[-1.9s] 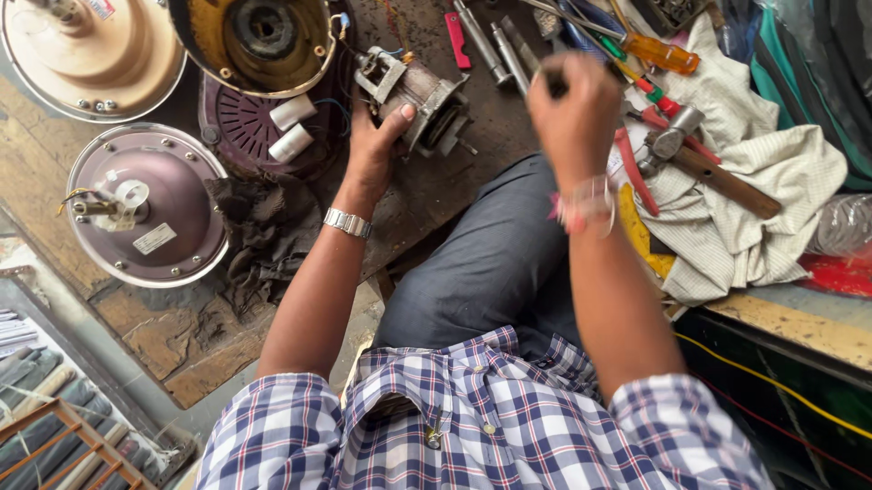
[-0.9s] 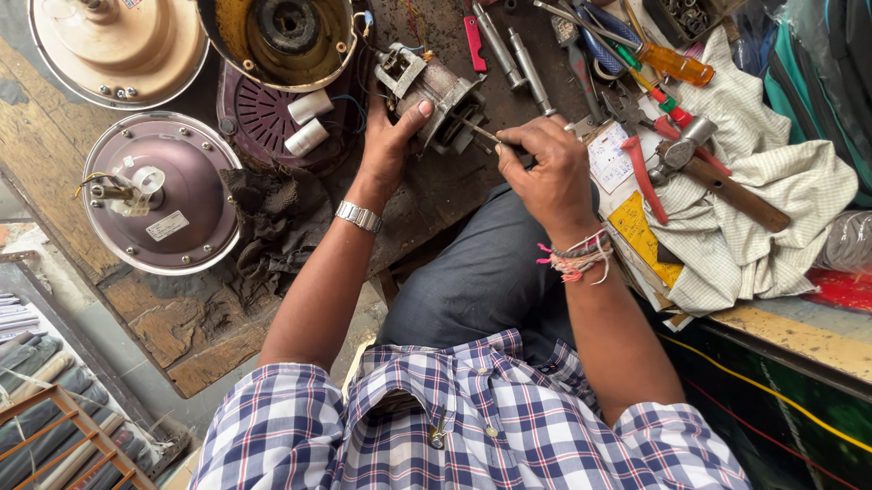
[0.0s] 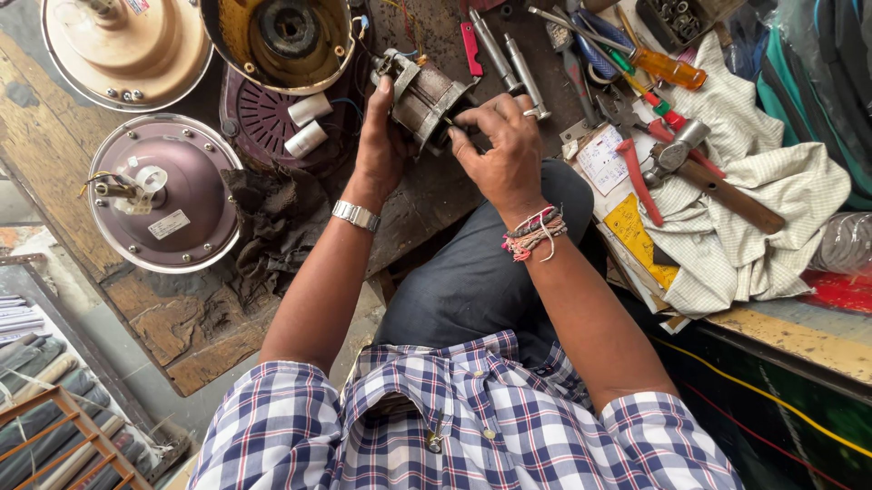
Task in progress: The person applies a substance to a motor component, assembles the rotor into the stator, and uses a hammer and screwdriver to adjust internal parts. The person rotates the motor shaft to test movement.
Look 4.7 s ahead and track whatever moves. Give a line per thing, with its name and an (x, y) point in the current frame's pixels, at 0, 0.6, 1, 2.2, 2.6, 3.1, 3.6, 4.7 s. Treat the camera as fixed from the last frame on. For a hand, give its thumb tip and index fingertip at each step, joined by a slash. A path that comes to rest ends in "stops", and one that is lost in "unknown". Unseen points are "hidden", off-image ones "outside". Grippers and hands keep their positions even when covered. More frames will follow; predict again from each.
long screwdriver with amber handle: (631, 52) (631, 52) (631, 52) (631, 52) (645, 42) (578, 181) (538, 207) (528, 206)
right hand: (453, 130)/(463, 120) (443, 120)/(456, 111) (444, 122)/(457, 109) (592, 71)/(607, 57) (665, 74)/(670, 49) (590, 219)/(608, 199) (551, 236)/(568, 214) (550, 233)/(562, 215)

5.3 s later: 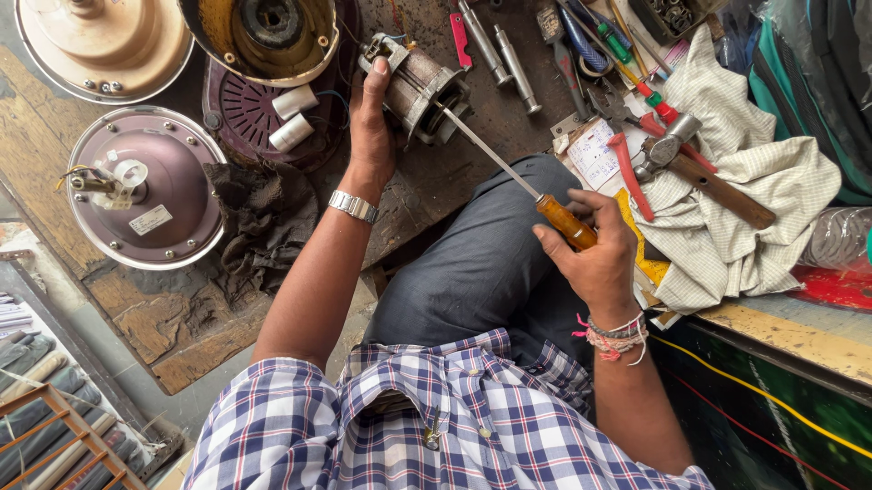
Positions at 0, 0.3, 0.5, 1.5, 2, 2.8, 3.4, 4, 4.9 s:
right hand: (541, 223)/(569, 199) (556, 208)/(564, 197) (550, 214)/(569, 205) (553, 209)/(548, 213) (551, 216)/(566, 206) (538, 227)/(551, 207) (551, 214)/(573, 202) (551, 210)/(543, 213) (555, 212)/(556, 211)

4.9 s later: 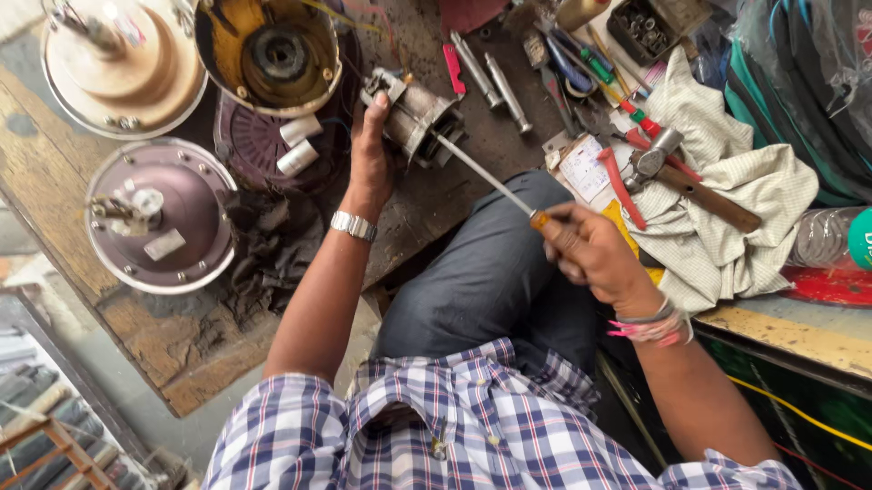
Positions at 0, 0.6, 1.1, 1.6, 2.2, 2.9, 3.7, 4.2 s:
right hand: (552, 224)/(553, 224) (545, 232)/(558, 216) (548, 232)/(563, 214) (544, 236)/(553, 221) (547, 233)/(543, 232) (539, 242)/(552, 226) (544, 240)/(556, 225) (553, 229)/(565, 220)

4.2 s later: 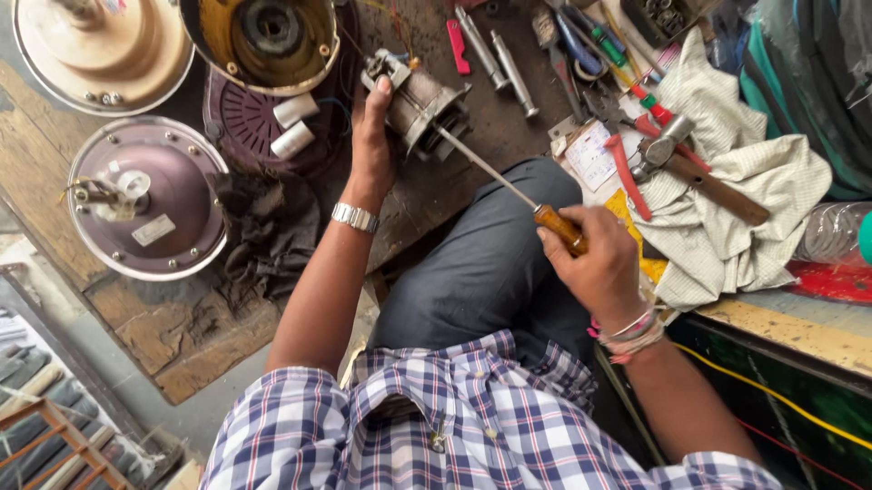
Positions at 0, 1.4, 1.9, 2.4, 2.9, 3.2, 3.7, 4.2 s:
right hand: (551, 225)/(564, 214) (544, 229)/(559, 211) (546, 226)/(548, 218) (537, 225)/(533, 225) (547, 223)/(532, 227) (543, 229)/(556, 211) (544, 229)/(553, 218) (550, 222)/(548, 225)

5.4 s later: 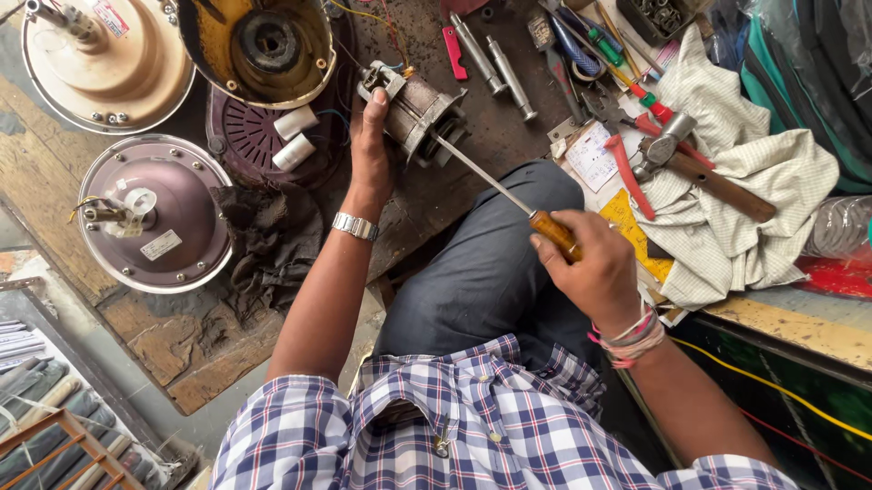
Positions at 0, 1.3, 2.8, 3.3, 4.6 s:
right hand: (544, 233)/(555, 214) (542, 231)/(552, 216) (538, 229)/(549, 213) (541, 223)/(537, 224) (532, 237)/(547, 213)

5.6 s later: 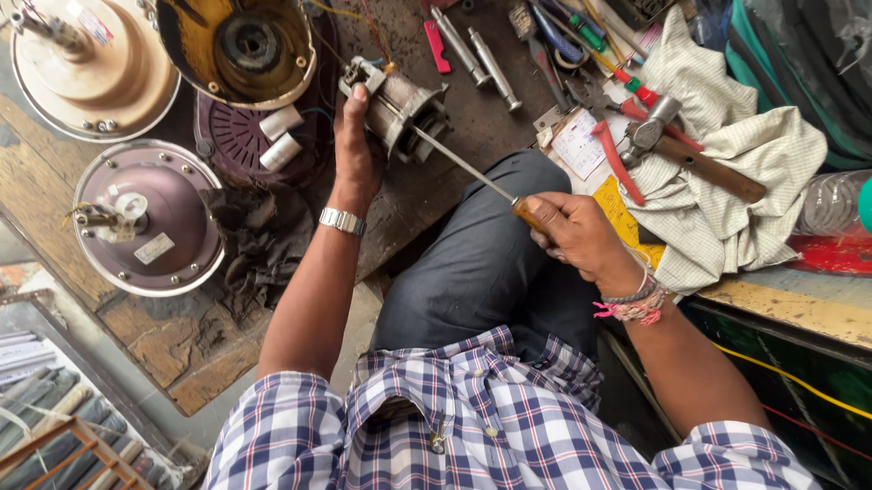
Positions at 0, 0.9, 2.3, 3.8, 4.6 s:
small metal electric motor: (398, 110) (403, 111) (401, 116) (427, 122) (427, 122)
long screwdriver with amber handle: (500, 192) (543, 98) (523, 117) stops
left hand: (357, 96)/(373, 80) (363, 93)/(360, 73) (357, 100)/(368, 82) (438, 141)/(407, 67) (437, 138)/(404, 66)
right hand: (531, 205)/(519, 213) (531, 120)/(549, 88) (412, 148)/(450, 110) (471, 94)/(452, 97) (469, 94)/(451, 98)

